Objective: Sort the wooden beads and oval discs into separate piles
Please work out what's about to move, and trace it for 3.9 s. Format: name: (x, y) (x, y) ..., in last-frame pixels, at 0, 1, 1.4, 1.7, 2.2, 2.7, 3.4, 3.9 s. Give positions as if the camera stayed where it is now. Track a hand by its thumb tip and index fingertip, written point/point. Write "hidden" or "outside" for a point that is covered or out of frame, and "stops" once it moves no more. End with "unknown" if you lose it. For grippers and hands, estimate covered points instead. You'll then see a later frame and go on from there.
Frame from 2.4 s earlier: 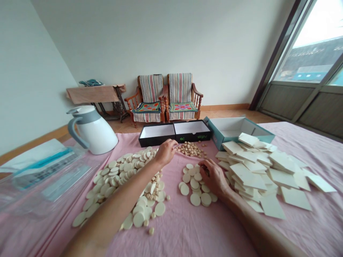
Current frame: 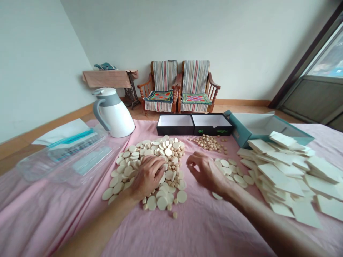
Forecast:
right hand: (193, 165)/(188, 164) (187, 165)/(182, 164) (195, 158)/(189, 156) (190, 166)/(186, 166) (192, 165)/(186, 163) (184, 166)/(177, 165) (189, 162)/(184, 160) (188, 161)/(183, 160)

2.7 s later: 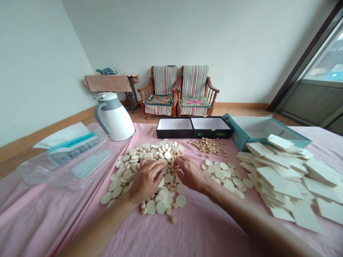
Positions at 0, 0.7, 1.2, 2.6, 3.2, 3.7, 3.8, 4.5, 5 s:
small wooden bead: hidden hidden hidden (186, 149) (195, 142) hidden hidden hidden hidden
right hand: (183, 170)/(176, 168) (188, 165)/(183, 163) (187, 164)/(182, 163) (190, 153)/(187, 151) (199, 146)/(195, 145) (185, 152)/(184, 150) (188, 150)/(187, 149) (190, 149)/(187, 148) (186, 163)/(183, 163)

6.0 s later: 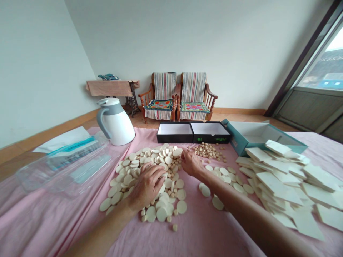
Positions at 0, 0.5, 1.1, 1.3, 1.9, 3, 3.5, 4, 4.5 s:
pale wooden disc: (180, 183) (180, 183) (180, 183) (180, 183) (183, 183) (230, 175) hidden hidden hidden
pale wooden disc: hidden hidden hidden hidden hidden (177, 178) (195, 180) hidden hidden
pale wooden disc: (181, 194) (181, 194) (181, 194) (181, 194) (181, 194) (181, 194) (181, 194) (183, 196) (211, 189)
left hand: (164, 177)/(169, 175) (165, 176)/(169, 175) (165, 177)/(169, 175) (165, 177)/(169, 175) (165, 176)/(168, 175) (171, 185)/(181, 185) (195, 181)/(201, 181) (184, 197)/(191, 198) (203, 183)/(205, 182)
right hand: (187, 160)/(183, 158) (185, 161)/(182, 158) (189, 161)/(185, 158) (183, 168)/(179, 166) (188, 184)/(180, 180) (228, 178)/(224, 170) (237, 171)/(233, 168) (235, 173)/(230, 170) (235, 173)/(231, 171)

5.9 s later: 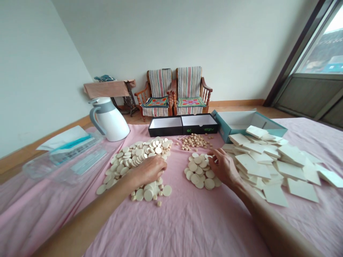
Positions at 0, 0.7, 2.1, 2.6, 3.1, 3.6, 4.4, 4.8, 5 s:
pale wooden disc: hidden hidden hidden (168, 143) (171, 134) (194, 136) stops
pale wooden disc: hidden hidden hidden hidden hidden (167, 140) (181, 137) stops
left hand: (160, 171)/(163, 174) (188, 145)/(191, 143) (178, 148)/(180, 144) (168, 147)/(169, 142) (171, 138)/(172, 133) (165, 146)/(165, 145) (171, 141)/(171, 138) stops

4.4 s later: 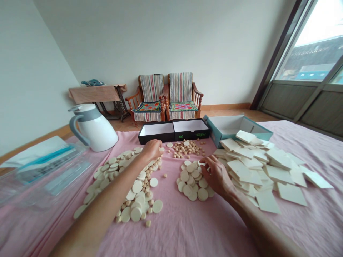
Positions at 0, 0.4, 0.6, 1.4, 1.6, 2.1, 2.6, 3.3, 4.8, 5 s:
pale wooden disc: (170, 145) (170, 145) (170, 145) (170, 145) (170, 145) (174, 144) (178, 143) (188, 153) hidden hidden
left hand: (162, 150)/(162, 147) (163, 150)/(164, 148) (163, 148)/(164, 147) (162, 156)/(165, 153) (167, 153)/(168, 152) (173, 147)/(175, 146) (179, 147)/(180, 140) (186, 154)/(187, 153) (190, 159)/(192, 155) (168, 158)/(171, 155)
right hand: (203, 166)/(200, 165) (203, 166)/(200, 165) (203, 166)/(200, 165) (203, 166)/(200, 166) (203, 166)/(200, 166) (203, 167)/(200, 166) (203, 167)/(200, 167) (206, 162)/(203, 160) stops

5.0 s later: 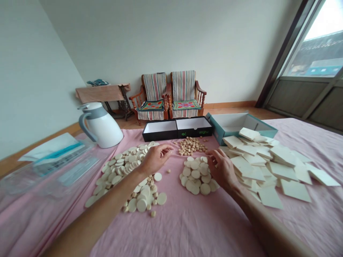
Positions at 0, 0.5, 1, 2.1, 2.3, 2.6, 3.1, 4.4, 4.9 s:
small wooden bead: (169, 171) (169, 171) (164, 163) hidden hidden hidden hidden hidden hidden
left hand: (172, 153)/(174, 151) (141, 169)/(146, 166) (138, 172)/(142, 169) stops
right hand: (210, 158)/(206, 156) (180, 173)/(175, 174) (165, 164)/(163, 165) (158, 164)/(156, 159) (167, 164)/(163, 162) (173, 164)/(170, 161) (179, 155)/(176, 157) (169, 162)/(166, 162) (171, 160)/(167, 155)

